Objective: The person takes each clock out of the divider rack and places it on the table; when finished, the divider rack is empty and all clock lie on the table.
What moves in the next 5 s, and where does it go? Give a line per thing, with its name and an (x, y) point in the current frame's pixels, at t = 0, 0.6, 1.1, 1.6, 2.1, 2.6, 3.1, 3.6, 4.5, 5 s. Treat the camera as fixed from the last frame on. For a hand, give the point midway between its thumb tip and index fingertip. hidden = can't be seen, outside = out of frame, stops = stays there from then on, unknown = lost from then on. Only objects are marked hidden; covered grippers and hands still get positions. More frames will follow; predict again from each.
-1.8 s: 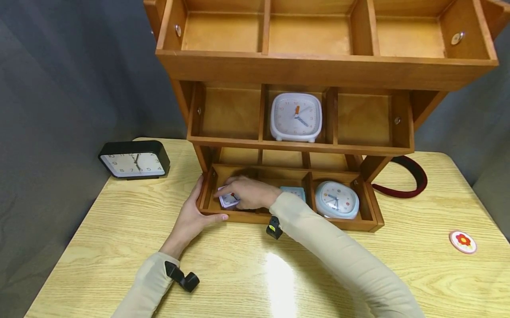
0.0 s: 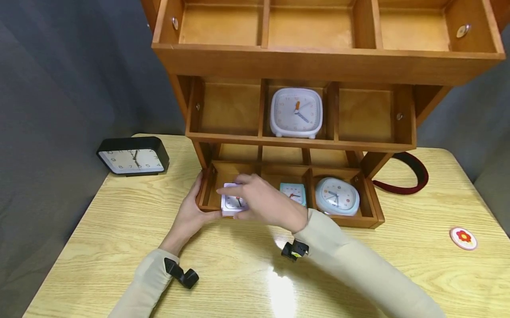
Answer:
small purple square clock: (234, 200) (233, 226) (231, 237) (230, 243) stops
right hand: (228, 202) (227, 229) (225, 240) (224, 247) (225, 250) (224, 249) (226, 240) (248, 223) (277, 191) (277, 188)

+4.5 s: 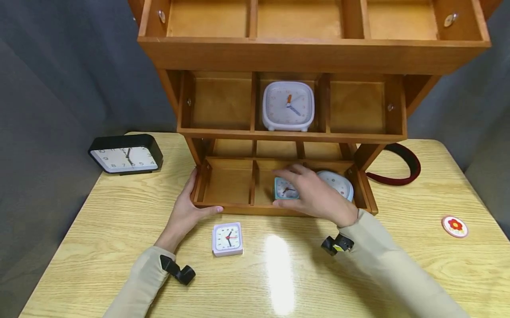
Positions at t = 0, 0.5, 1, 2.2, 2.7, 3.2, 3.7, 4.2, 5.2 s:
small teal square clock: (287, 190) (287, 190) (286, 190) (284, 190) (285, 186) (287, 194) (286, 202) (280, 227) (275, 240)
right hand: (271, 186) (271, 183) (274, 189) (278, 193) (278, 188) (280, 197) (278, 208) (272, 231) (263, 244)

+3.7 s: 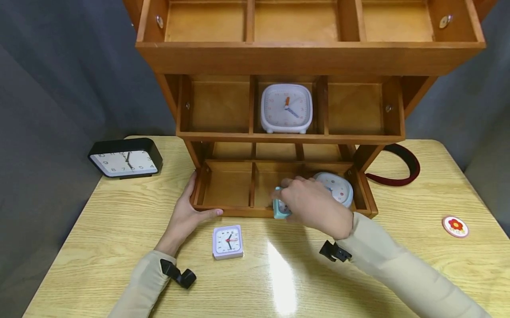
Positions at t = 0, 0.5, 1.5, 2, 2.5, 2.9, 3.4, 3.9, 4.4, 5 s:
small teal square clock: (286, 204) (280, 229) (275, 242) stops
right hand: (277, 210) (272, 233) (263, 246) (276, 232) (315, 207) (327, 197) (325, 187) (315, 185) (311, 188) (311, 188)

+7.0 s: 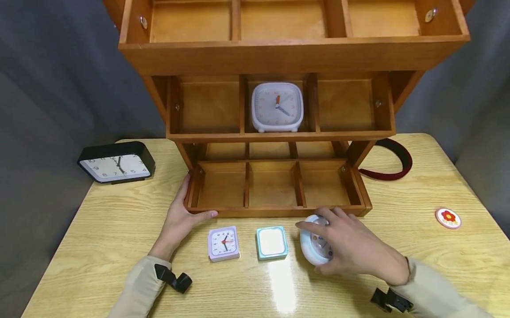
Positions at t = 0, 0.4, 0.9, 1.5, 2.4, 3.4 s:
right hand: (304, 243) (299, 246) (299, 247) (300, 224) (291, 168) (261, 107)

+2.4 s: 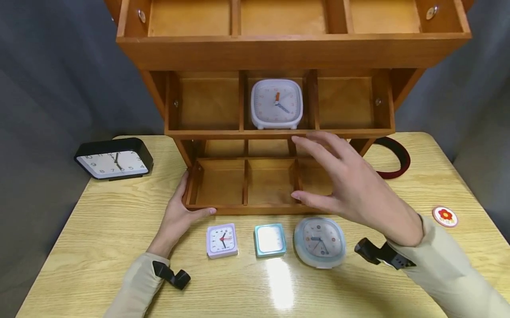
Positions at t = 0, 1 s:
right hand: (291, 165) (260, 105)

